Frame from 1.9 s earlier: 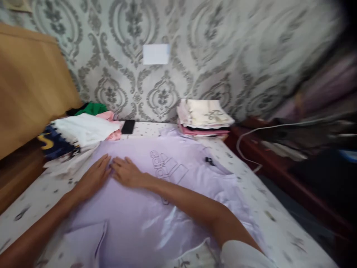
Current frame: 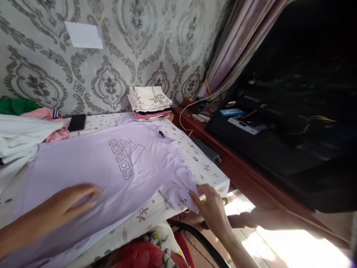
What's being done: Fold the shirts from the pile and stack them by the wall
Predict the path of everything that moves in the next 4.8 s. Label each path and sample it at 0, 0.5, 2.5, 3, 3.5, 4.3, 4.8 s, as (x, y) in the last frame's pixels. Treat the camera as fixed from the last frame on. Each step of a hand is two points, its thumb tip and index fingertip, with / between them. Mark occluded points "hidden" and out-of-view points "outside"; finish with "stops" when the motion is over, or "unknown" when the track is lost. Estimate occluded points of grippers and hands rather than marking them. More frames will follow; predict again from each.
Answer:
lavender Adidas T-shirt: (106, 170) (111, 164) (113, 160) (106, 158) (106, 159) (104, 159) (105, 154)
left hand: (101, 194)/(107, 183) (171, 163)/(173, 156) unknown
right hand: (190, 189)/(196, 196) (201, 186)/(204, 192) (154, 129)/(157, 128) (152, 133)/(154, 134) (150, 135)/(152, 136) (146, 129)/(146, 131) (164, 131)/(164, 137)

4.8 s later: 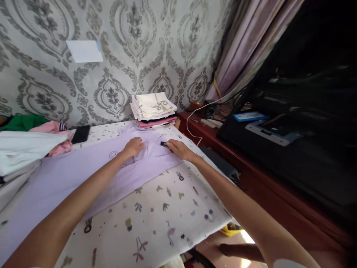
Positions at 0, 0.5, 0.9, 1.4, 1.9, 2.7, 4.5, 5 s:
lavender Adidas T-shirt: (103, 170) (105, 167) (106, 163) (107, 163) (110, 172) (103, 171) (106, 181) (99, 179)
left hand: (144, 144)/(143, 144) (148, 141)/(149, 139) (147, 138)/(147, 137) (145, 138)/(145, 137) (142, 146)/(140, 146) (144, 156)/(146, 148) (56, 159)/(66, 154) (46, 168)/(55, 162)
right hand: (166, 143)/(168, 148) (173, 157)/(177, 159) (180, 159)/(184, 162) (182, 152)/(182, 155) (183, 155)/(180, 152) (144, 155)/(144, 146) (125, 129)/(126, 125) (143, 128)/(140, 126)

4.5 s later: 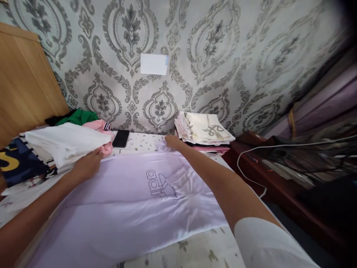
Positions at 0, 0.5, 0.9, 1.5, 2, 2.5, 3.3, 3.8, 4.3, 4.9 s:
lavender Adidas T-shirt: (134, 201) (134, 204) (136, 205) (135, 202) (138, 202) (138, 204) (138, 201) (138, 197) (143, 201) (147, 204)
left hand: (97, 161)/(105, 157) (89, 170)/(96, 164) (81, 182)/(87, 181) (83, 184)/(88, 182) (81, 186)/(86, 185) (78, 186)/(82, 187) (120, 207)/(123, 197) (183, 192)/(186, 189) (186, 213)/(185, 209) (96, 192)/(100, 185)
right hand: (164, 144)/(165, 140) (194, 155)/(189, 151) (209, 195)/(201, 193) (198, 158)/(202, 164) (212, 161)/(207, 163) (203, 202)/(197, 197) (214, 208)/(205, 197) (211, 209)/(202, 200) (225, 211)/(208, 205) (171, 191)/(168, 179)

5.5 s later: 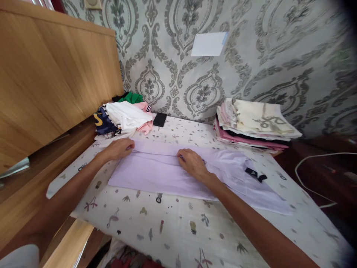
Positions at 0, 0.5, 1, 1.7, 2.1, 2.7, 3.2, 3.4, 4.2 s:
lavender Adidas T-shirt: (181, 171) (182, 170) (184, 171) (183, 169) (193, 171) (206, 175) (205, 174) (205, 173) (206, 171)
left hand: (129, 148)/(132, 149) (144, 153)/(142, 143) (132, 142)/(136, 138) (133, 141)/(132, 139) (148, 135)/(150, 132) (182, 148)/(177, 147) (181, 142)/(178, 142) stops
right hand: (181, 157)/(178, 158) (149, 155)/(151, 146) (135, 156)/(135, 150) (118, 178)/(115, 174) (143, 173)/(147, 169) (185, 191)/(184, 187) (184, 189)/(182, 185) (185, 189)/(182, 184) (192, 187)/(182, 177)

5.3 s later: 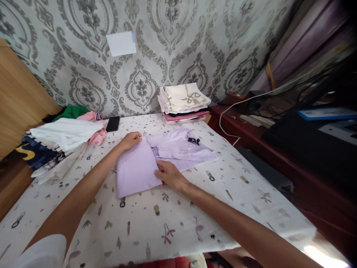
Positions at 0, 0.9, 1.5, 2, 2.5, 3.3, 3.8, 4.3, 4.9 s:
left hand: (141, 139)/(141, 139) (129, 154)/(128, 147) (131, 157)/(131, 151) (152, 177)/(149, 178) (149, 168)/(145, 170) (154, 190)/(159, 175) (155, 214)/(167, 213) (142, 140)/(142, 140) (141, 138)/(142, 135)
right hand: (155, 172)/(150, 171) (140, 138)/(140, 137) (153, 159)/(160, 167) (162, 170)/(161, 173) (154, 169)/(153, 170) (160, 172)/(156, 173) (151, 158)/(146, 157) (145, 151)/(143, 143) (141, 153)/(139, 155)

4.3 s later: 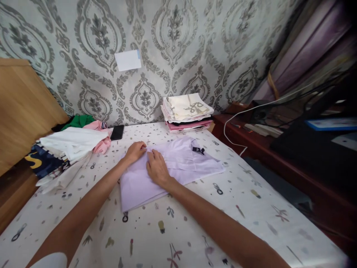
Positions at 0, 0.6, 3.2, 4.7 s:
lavender Adidas T-shirt: (166, 165) (167, 166) (193, 159) (191, 155)
left hand: (146, 149)/(146, 149) (145, 147)/(146, 145) (204, 151)/(195, 142) (173, 154)/(176, 140)
right hand: (149, 161)/(147, 153) (146, 164)/(143, 165) (209, 130)/(205, 131) (206, 144)/(202, 138)

